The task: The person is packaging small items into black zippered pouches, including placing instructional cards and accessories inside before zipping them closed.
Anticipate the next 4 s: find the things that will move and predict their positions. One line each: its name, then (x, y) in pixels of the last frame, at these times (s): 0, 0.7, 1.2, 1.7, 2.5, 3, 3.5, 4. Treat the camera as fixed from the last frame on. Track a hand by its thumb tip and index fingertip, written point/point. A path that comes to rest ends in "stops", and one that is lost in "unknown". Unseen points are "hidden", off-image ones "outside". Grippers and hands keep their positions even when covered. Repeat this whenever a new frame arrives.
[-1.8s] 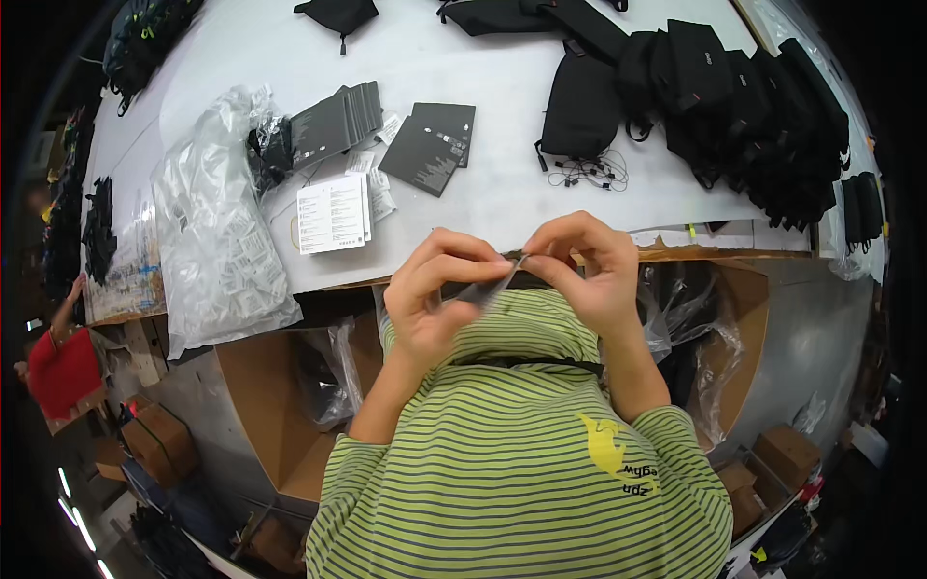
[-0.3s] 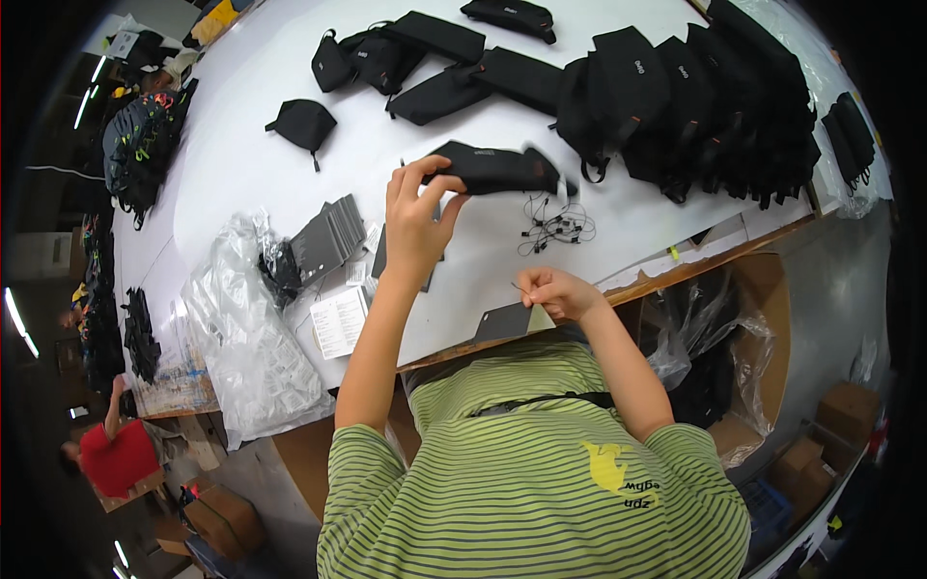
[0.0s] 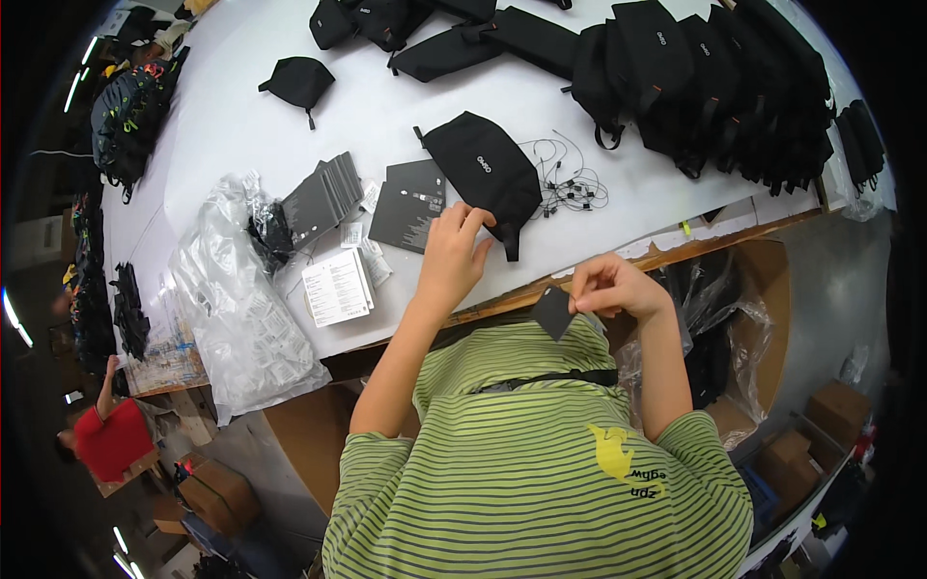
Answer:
black zippered pouch: (484, 168) (488, 178) (477, 183) (470, 182) (476, 188) (492, 198) (479, 266) (462, 238)
gray and white hang tag: (552, 311) (537, 276) (520, 268) (520, 262) (520, 252) (541, 320) (560, 330) (537, 285)
left hand: (490, 240)/(489, 227) (509, 252)/(507, 245) (483, 255)/(482, 252) (499, 258)/(496, 261) (519, 284)/(509, 282) (492, 247)/(485, 224) (465, 282)/(469, 272) (441, 272)/(430, 266)
right hand: (576, 306)/(573, 306) (528, 257)/(528, 248) (546, 240)/(556, 233) (513, 240)/(520, 251) (499, 232)/(514, 223) (532, 208)/(528, 195) (531, 254)/(520, 243) (534, 286)/(535, 263)

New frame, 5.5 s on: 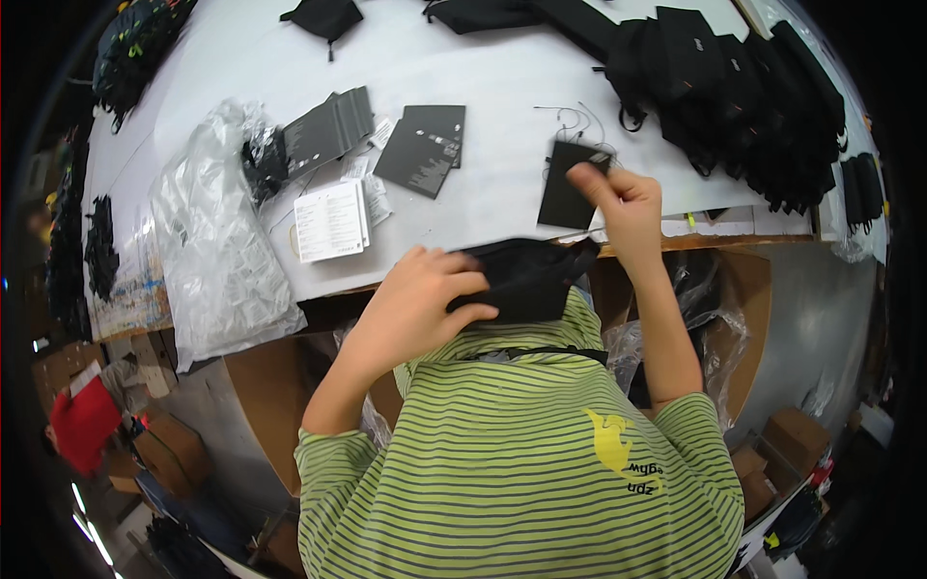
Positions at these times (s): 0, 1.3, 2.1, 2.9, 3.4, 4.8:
black zippered pouch: (514, 279) (520, 204) (479, 196) (448, 193) (480, 182) (692, 60)
left hand: (489, 320)/(477, 298) (487, 156)/(480, 143) (481, 196)/(476, 167) (434, 167)/(454, 164) (431, 204)/(401, 176) (305, 230)/(281, 224)
right hand: (571, 179)/(587, 209) (554, 240)/(561, 224) (566, 176)/(543, 178) (523, 273)/(526, 252) (539, 236)/(532, 185) (639, 140)/(642, 133)

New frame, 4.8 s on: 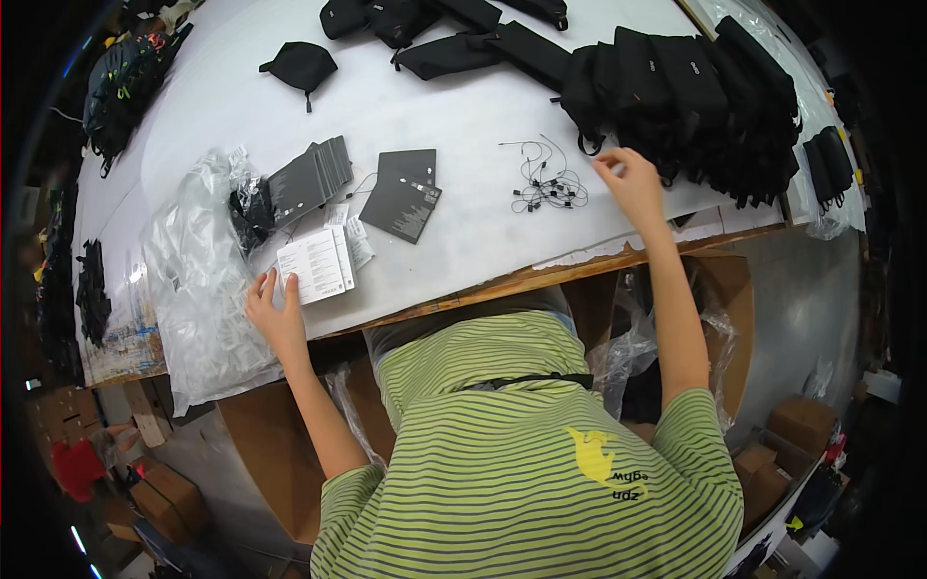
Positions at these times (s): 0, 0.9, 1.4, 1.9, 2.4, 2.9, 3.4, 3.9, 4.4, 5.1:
gray and white hang tag: (311, 268) (323, 266) (417, 262) (434, 280) (466, 283) (471, 248) (424, 242) (364, 215) (545, 121) (656, 154)
black tag string: hidden (571, 118) (462, 233) (454, 235) (457, 261) (473, 221) (422, 198) (374, 154) (548, 93) hidden
left hand: (292, 279)/(269, 273) (316, 258)/(300, 254) (431, 251)/(419, 247) (430, 260)/(429, 253) (440, 262)/(440, 263) (373, 418)/(384, 424) (455, 459)/(465, 462) (458, 462)/(466, 466) (463, 253)/(471, 271) (467, 70)/(454, 62)
right hand: (597, 163)/(600, 156) (564, 102)/(561, 105) (451, 234)/(455, 226) (459, 242)/(462, 233) (466, 265)/(474, 268) (485, 236)/(487, 243) (434, 198)/(438, 205) (388, 160)/(388, 172) (569, 112)/(562, 115) (651, 161)/(645, 165)

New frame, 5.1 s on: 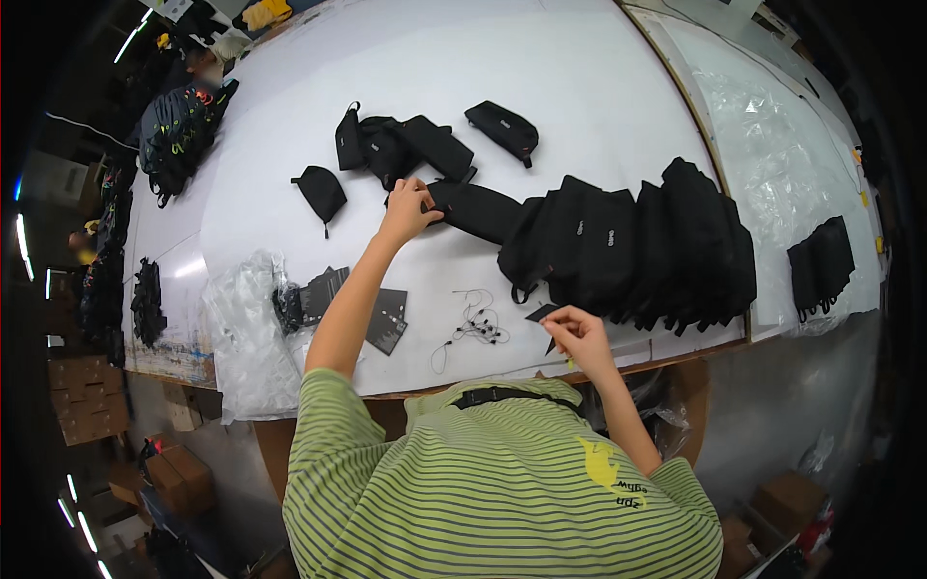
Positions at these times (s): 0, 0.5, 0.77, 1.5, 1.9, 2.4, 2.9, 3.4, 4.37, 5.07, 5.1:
black zippered pouch: (481, 211) (411, 288) (389, 304) (344, 311) (339, 316) (341, 319) (400, 328) (346, 382) (356, 409) (327, 405) (325, 407)
gray and white hang tag: (547, 321) (488, 326) (454, 329) (364, 334) (359, 339) (356, 371) hidden hidden hidden (455, 377) (451, 372)
left hand: (437, 216)/(427, 208) (418, 319)/(425, 312) (394, 334)/(398, 330) (347, 338)/(352, 338) (347, 343)/(350, 342) (349, 354)/(348, 347) (369, 406)/(371, 400) (343, 372)/(342, 369) (342, 394)/(340, 380) (318, 402)/(321, 391) (319, 406)/(322, 394)
right hand: (544, 324)/(542, 325) (431, 319)/(435, 316) (400, 343)/(406, 339) (368, 338)/(373, 337) (357, 338)/(361, 344) (354, 354)/(359, 356) (421, 338)/(414, 347) (364, 387)/(377, 383) (378, 441)/(391, 414) (465, 379)/(455, 379) (459, 365)/(444, 367)

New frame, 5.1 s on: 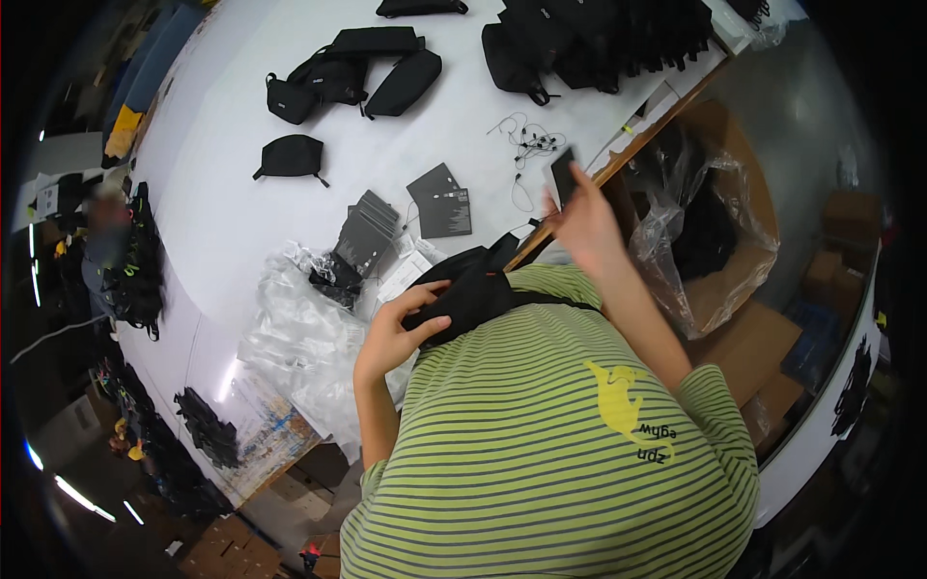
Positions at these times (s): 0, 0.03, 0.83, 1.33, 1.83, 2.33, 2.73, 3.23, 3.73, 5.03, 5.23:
black zippered pouch: (463, 294) (463, 298) (498, 283) (498, 245) (493, 221) (424, 223) (495, 257) (428, 234) (474, 189) outside outside
gray and white hang tag: (403, 295) (403, 295) (403, 295) (403, 295) (403, 295) (403, 295) (403, 295) (403, 295) (403, 295) (391, 278) (390, 281)
left hand: (443, 321)/(436, 310) (447, 324)/(439, 312) (489, 319)/(481, 306) (412, 246)/(406, 230) (436, 226)/(427, 222) (384, 231)/(388, 206) (471, 256)/(471, 224) (395, 224)/(411, 211) (436, 185)/(415, 176) (405, 265)/(355, 297) (401, 262)/(350, 284)
right hand: (572, 169)/(562, 179) (554, 163)/(542, 177) (510, 300)/(525, 280) (526, 267)/(531, 250) (511, 246)/(508, 232) (495, 227)/(491, 229) (486, 188)/(475, 170) (481, 270)/(479, 260) (498, 219)/(477, 170) (580, 82)/(576, 76) (540, 149)/(536, 145)

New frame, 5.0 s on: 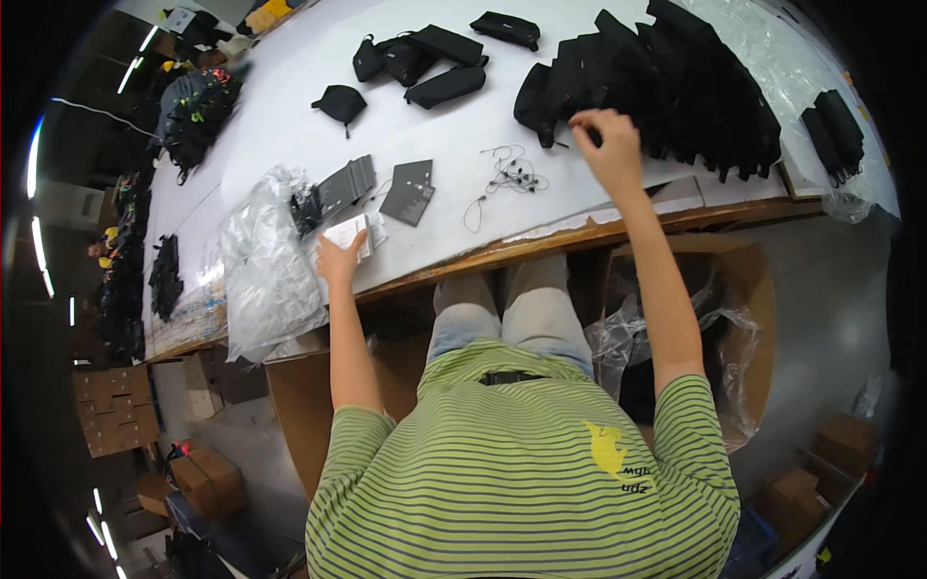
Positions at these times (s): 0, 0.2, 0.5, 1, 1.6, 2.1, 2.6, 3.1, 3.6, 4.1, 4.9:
black zippered pouch: (446, 85) (446, 85) (446, 85) (446, 85) (446, 85) (446, 85) (446, 85) (446, 85) (446, 85) (454, 157) (443, 192)
gray and white hang tag: (345, 236) (339, 234) (322, 237) (373, 313) (402, 243) (414, 236) (411, 231) (421, 260) (514, 231) (516, 240) (486, 227)
black tag string: hidden hidden (502, 153) (496, 155) (430, 210) (436, 216) (434, 211) (440, 215) (498, 201) hidden hidden
left hand: (364, 234)/(314, 236) (360, 228)/(313, 220) (337, 239)/(309, 223) (388, 319)/(375, 301) (419, 238)/(406, 224) (424, 236)/(413, 223) (419, 235)/(416, 223) (427, 238)/(432, 240) (441, 117)/(429, 128) (420, 139)/(425, 131) (460, 241)/(453, 236)
right hand: (576, 129)/(574, 122) (519, 185)/(519, 182) (507, 161)/(508, 159) (496, 144)/(498, 142) (439, 210)/(442, 207) (442, 219)/(445, 214) (438, 216)/(441, 210) (437, 233)/(443, 232) (506, 197)/(505, 204) (505, 212)/(504, 220) (493, 233)/(497, 229)

